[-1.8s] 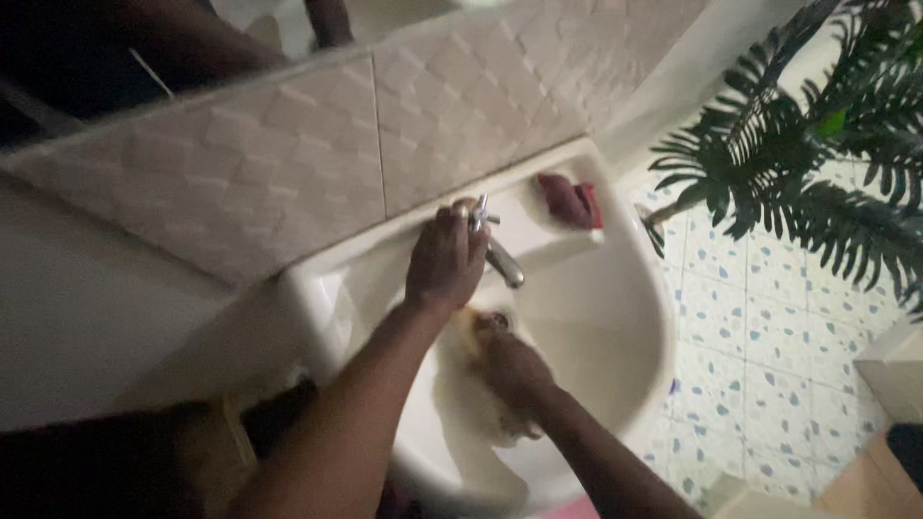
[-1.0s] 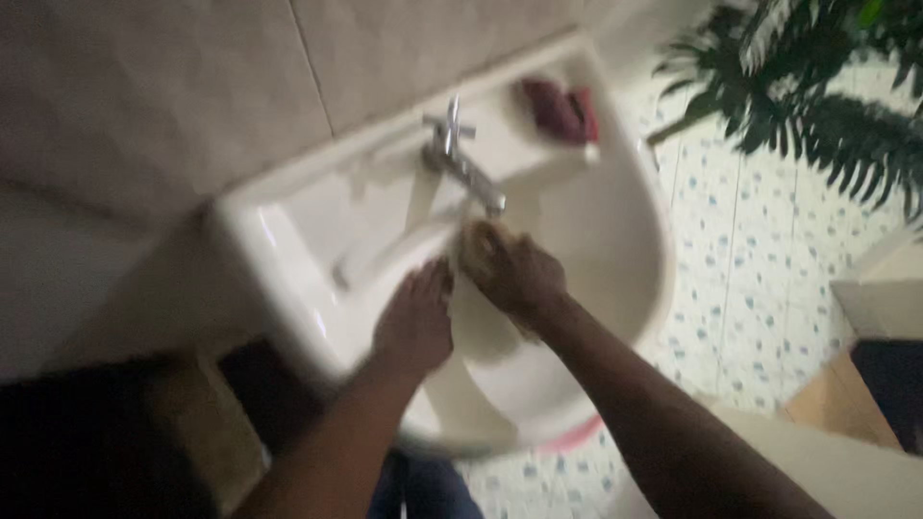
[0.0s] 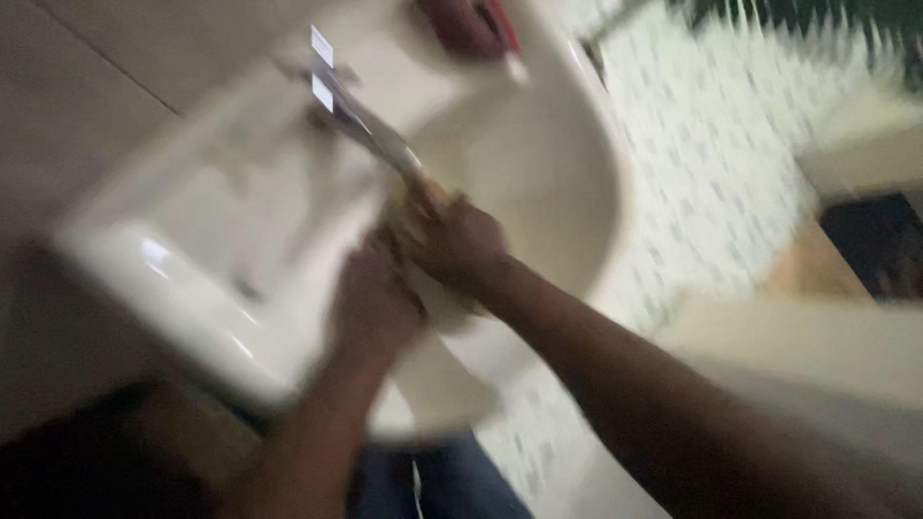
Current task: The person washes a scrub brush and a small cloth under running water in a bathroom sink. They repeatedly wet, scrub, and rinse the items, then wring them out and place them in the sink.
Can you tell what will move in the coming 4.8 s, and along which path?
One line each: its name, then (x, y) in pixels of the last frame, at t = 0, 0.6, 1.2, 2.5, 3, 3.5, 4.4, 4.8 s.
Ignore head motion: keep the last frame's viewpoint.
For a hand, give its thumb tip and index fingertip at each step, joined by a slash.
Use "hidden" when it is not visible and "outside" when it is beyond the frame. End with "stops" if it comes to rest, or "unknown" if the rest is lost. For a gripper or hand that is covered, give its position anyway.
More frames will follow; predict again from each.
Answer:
wooden scrub brush with white bristles: (436, 248) (453, 258) (426, 277) (411, 229) (414, 288) (450, 272) (420, 293) (433, 314)
left hand: (420, 289)/(391, 239) (387, 230)/(388, 186) (361, 190)/(371, 179) (372, 186)/(382, 179) (370, 209)/(365, 194) (371, 197)/(369, 179) (388, 197)/(388, 175) (402, 246)/(409, 199)
right hand: (398, 239)/(425, 211) (428, 225)/(438, 183) (412, 274)/(431, 214) (398, 223)/(426, 176) (383, 280)/(410, 237) (415, 256)/(427, 195) (391, 272)/(407, 216) (409, 286)/(429, 245)

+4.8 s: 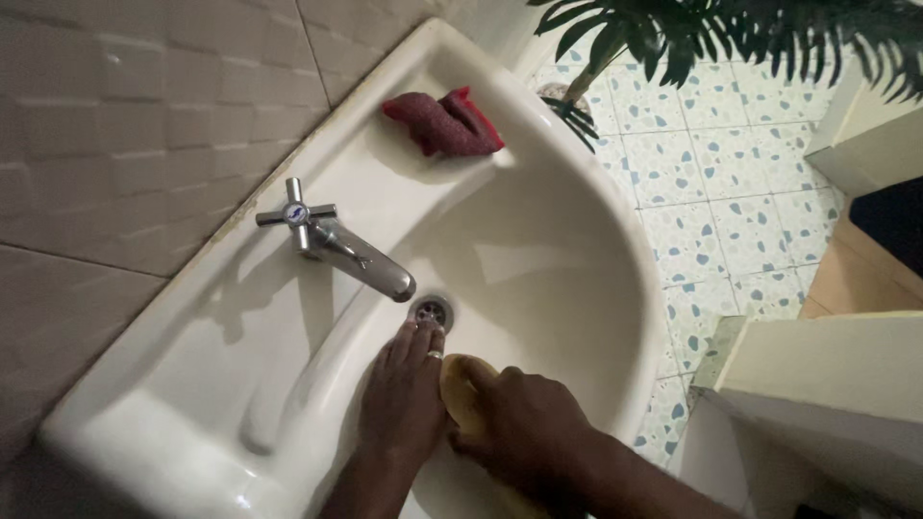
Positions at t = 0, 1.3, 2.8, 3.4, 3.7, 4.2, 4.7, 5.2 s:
wooden scrub brush with white bristles: (487, 432) (453, 461) stops
small maroon cloth with red trim: (444, 124) (455, 276) (419, 327) (437, 325) (436, 304) (484, 338) (458, 299) (455, 326)
left hand: (438, 373)/(434, 321) (456, 355)/(430, 312) (459, 390)/(447, 400) (469, 377)/(465, 361) (466, 384)/(465, 368) (474, 377)/(425, 314) (463, 392)/(415, 321) (458, 385)/(409, 319)
right hand: (457, 435)/(466, 377) (449, 297)/(415, 299) (406, 320)/(422, 320) (438, 320)/(438, 322) (424, 317)/(428, 317) (483, 351)/(451, 348) (456, 322)/(437, 291) (449, 365)/(422, 326)

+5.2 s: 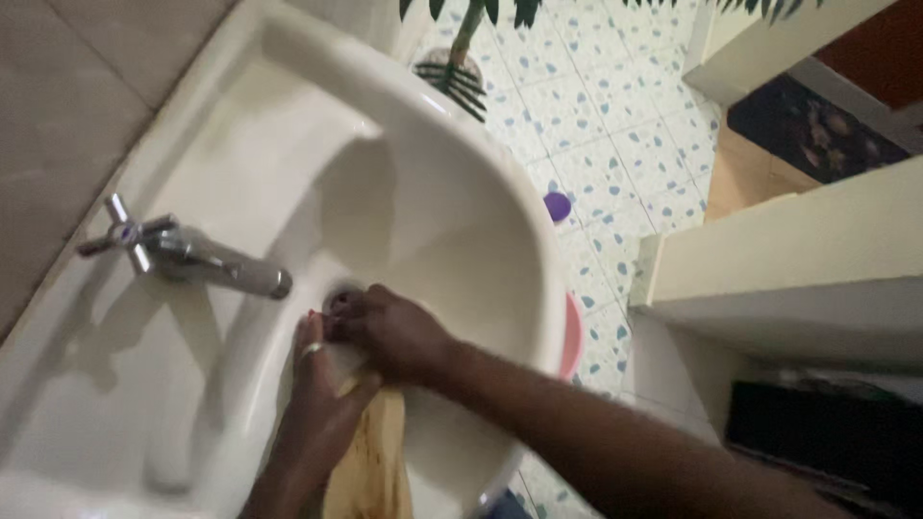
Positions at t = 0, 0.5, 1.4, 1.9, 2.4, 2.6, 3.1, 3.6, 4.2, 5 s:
wooden scrub brush with white bristles: (371, 458) (371, 458) (371, 458) (371, 458) (343, 496) (381, 426) (382, 384) (343, 353) (328, 347) (344, 330)
small maroon cloth with red trim: (343, 320) (351, 341) (351, 336) (349, 387) (417, 349) stops
chrome cross-shaped tap handle: (125, 234) (125, 234) (125, 234) (125, 234) (125, 234) (125, 234) (125, 234) (91, 243) (100, 235) (93, 233)
left hand: (373, 376)/(311, 323) (373, 385)/(312, 320) (376, 368)/(317, 302) (353, 384)/(296, 324) (339, 380)/(308, 329) (287, 326)/(247, 303) (225, 293)/(121, 277) (128, 239)/(70, 253) (138, 224)/(101, 264) (280, 292)/(318, 281)
right hand: (357, 359)/(319, 328) (390, 345)/(351, 331) (378, 360)/(324, 310) (395, 379)/(337, 364) (306, 503)/(341, 400) (322, 445)/(364, 345) (384, 330)/(351, 338) (356, 297)/(314, 309) (355, 270)/(290, 314) (377, 264)/(314, 298)

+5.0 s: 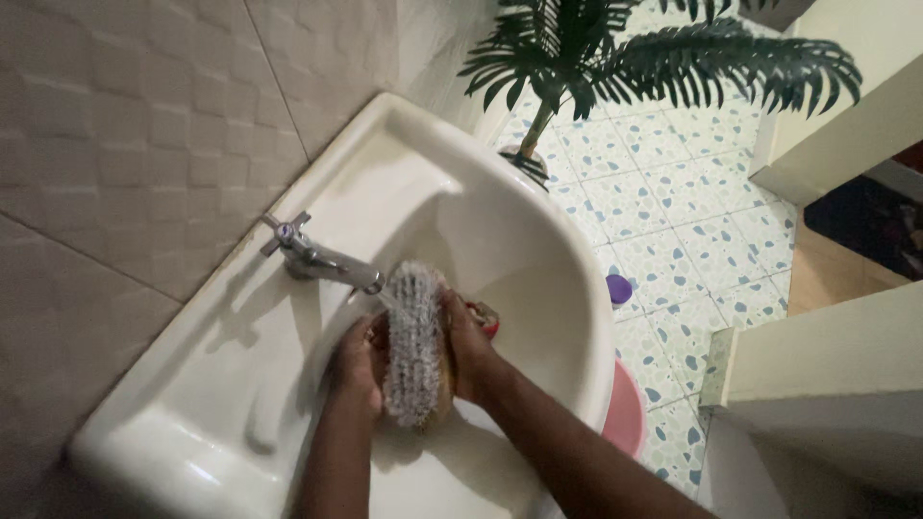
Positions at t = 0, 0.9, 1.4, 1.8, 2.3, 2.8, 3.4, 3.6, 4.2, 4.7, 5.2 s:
wooden scrub brush with white bristles: (415, 346) (491, 354) (484, 357) (482, 355) (482, 351) (474, 356) (480, 353) (474, 333) (431, 370) stops
small maroon cloth with red trim: (482, 320) (461, 306) (443, 311) (435, 340) (411, 327) (427, 153) (448, 293) (419, 321) (340, 398) stops
left hand: (369, 309)/(397, 307) (434, 342)/(422, 318) (439, 329)/(437, 307) (432, 357)/(420, 339) (412, 316)/(416, 334) (427, 157)/(434, 168) (451, 331)/(451, 324) (413, 377)/(400, 359) (366, 287)/(379, 291) (395, 274)/(419, 261) (370, 295)/(383, 299)
right hand: (448, 289)/(395, 314) (491, 291)/(490, 299) (485, 295)/(493, 300) (480, 290)/(487, 298) (477, 294)/(488, 300) (472, 296)/(480, 306) (469, 291)/(477, 311) (467, 268)/(479, 265) (391, 263)/(384, 270) (413, 233)/(418, 259) (354, 305)/(321, 254)

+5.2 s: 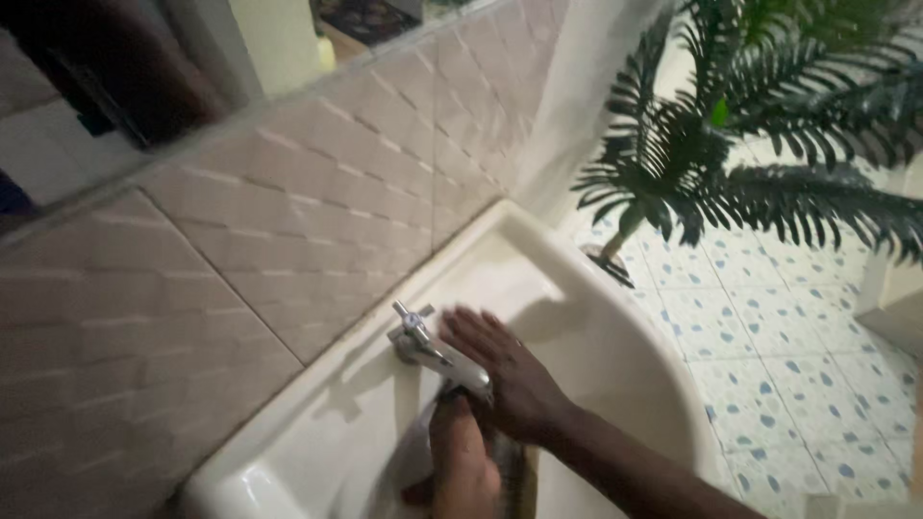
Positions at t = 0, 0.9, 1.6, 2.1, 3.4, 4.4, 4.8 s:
small maroon cloth with red trim: (418, 493) (418, 493) (418, 493) (426, 487) (479, 464) (520, 411) (512, 431)
left hand: (466, 378)/(477, 385) (474, 399)/(499, 396) (481, 416)/(490, 386) (497, 463)/(487, 444) (490, 478)/(471, 467) (513, 397)/(513, 380) (490, 402)/(485, 387)
right hand: (466, 393)/(449, 337) (491, 373)/(485, 379) (491, 393)/(473, 397) (493, 389)/(494, 397) (512, 380)/(488, 393) (543, 403)/(524, 398) (533, 426)/(537, 409)

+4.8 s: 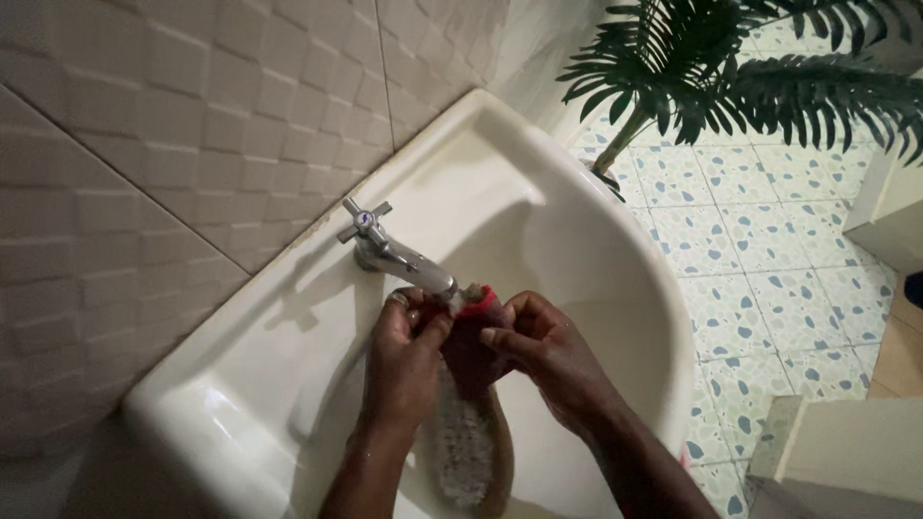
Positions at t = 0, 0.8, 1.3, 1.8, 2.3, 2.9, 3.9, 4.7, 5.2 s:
small maroon cloth with red trim: (470, 340) (476, 321) (475, 320) (451, 315) (455, 313) (464, 307) (513, 333) (524, 301) (550, 384)
left hand: (448, 312)/(443, 299) (473, 331)/(472, 315) (450, 338)/(446, 319) (431, 331)/(425, 317) (434, 327)/(424, 303) (441, 325)/(429, 309) (457, 307)/(484, 309) (476, 273)/(515, 298) (491, 348)/(522, 361)
right hand: (493, 334)/(498, 317) (492, 321)/(477, 298) (473, 321)/(465, 311) (470, 321)/(468, 308) (473, 322)/(469, 306) (470, 318)/(464, 279) (521, 302)/(501, 299) (507, 278)/(508, 331) (533, 365)/(532, 404)

